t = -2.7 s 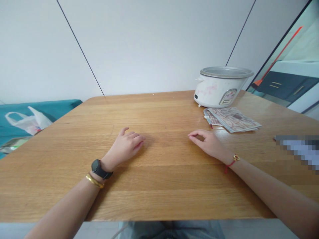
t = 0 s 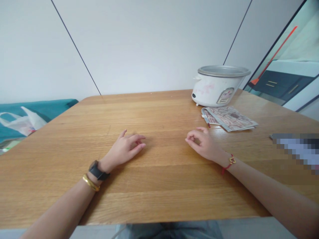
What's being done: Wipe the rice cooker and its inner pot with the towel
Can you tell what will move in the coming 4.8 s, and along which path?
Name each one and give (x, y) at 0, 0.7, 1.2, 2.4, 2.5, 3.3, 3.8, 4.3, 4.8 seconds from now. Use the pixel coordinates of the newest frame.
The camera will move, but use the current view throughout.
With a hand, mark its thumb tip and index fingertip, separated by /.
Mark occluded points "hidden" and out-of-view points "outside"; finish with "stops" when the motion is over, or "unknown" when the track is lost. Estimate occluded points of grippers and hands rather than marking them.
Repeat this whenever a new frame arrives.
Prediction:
white rice cooker body: (217, 90) (217, 90) (217, 90) (202, 90) (195, 90) (99, 99) stops
metal inner pot: (224, 71) (224, 71) (224, 71) (205, 70) (197, 70) (92, 82) stops
patterned towel: (229, 118) (229, 118) (229, 118) (229, 118) (229, 118) (229, 118) (229, 118) (187, 128) (120, 136)
left hand: (144, 146)/(145, 140) (147, 154)/(145, 143) (145, 149)/(145, 144) (175, 70)/(180, 73) (167, 69)/(169, 74) (55, 76)/(68, 85) unknown
right hand: (187, 140)/(188, 142) (187, 140)/(187, 143) (190, 134)/(189, 136) (241, 61)/(231, 68) (233, 62)/(225, 69) (123, 85)/(124, 88) (158, 106)/(162, 98) (189, 133)/(195, 128) (181, 135)/(180, 132)

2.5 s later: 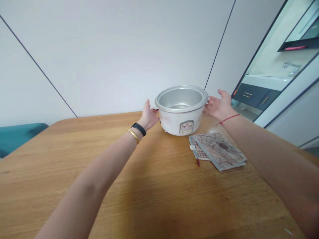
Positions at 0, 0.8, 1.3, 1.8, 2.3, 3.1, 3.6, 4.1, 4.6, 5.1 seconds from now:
white rice cooker body: (181, 119) (58, 144) stops
metal inner pot: (181, 99) (48, 123) stops
patterned towel: (218, 150) (218, 150) (218, 150) (175, 167) (79, 209) (25, 215) stops
left hand: (148, 99)/(153, 100) outside/(18, 121) unknown
right hand: (216, 92)/(209, 98) (95, 121)/(95, 124) (140, 141)/(146, 129) (177, 178)/(184, 166) (167, 187)/(167, 176) (181, 167)/(179, 167) (182, 171)/(180, 173) (180, 174)/(179, 177) stops

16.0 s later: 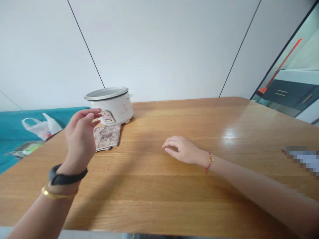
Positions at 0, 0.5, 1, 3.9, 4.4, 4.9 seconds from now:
white rice cooker body: (114, 110) (111, 111) (128, 109) (181, 91) stops
metal inner pot: (107, 94) (107, 95) (125, 90) (176, 72) (149, 105) (163, 122)
patterned towel: (106, 137) (106, 137) (106, 137) (192, 136) (195, 136) (181, 119)
left hand: (92, 116)/(94, 115) (80, 89)/(85, 95) (91, 89)/(95, 94) (159, 63)/(167, 62) (129, 116)/(124, 110) (145, 133)/(140, 126)

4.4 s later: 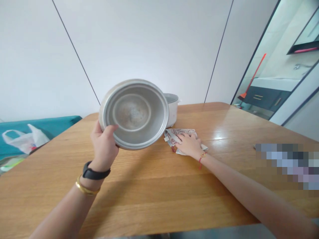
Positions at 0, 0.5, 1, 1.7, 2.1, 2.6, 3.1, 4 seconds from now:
metal inner pot: (134, 114) (147, 128) (157, 135) (160, 143) (140, 131) (163, 132) (170, 139) (176, 147)
patterned towel: (182, 139) (168, 124) (150, 145) (157, 111) (168, 114) (167, 138) (147, 136) (166, 151)
left hand: (117, 125)/(112, 119) (132, 139)/(128, 133) (139, 149)/(138, 141) (138, 150)/(136, 138) (126, 146)/(122, 139) (142, 148)/(140, 139) (149, 147)/(145, 140) (149, 147)/(147, 136)
right hand: (175, 142)/(177, 136) (161, 137)/(158, 135) (140, 138)/(137, 134) (150, 128)/(140, 115) (163, 125)/(161, 110) (162, 147)/(158, 142) (150, 147)/(143, 132) (159, 166)/(147, 158)

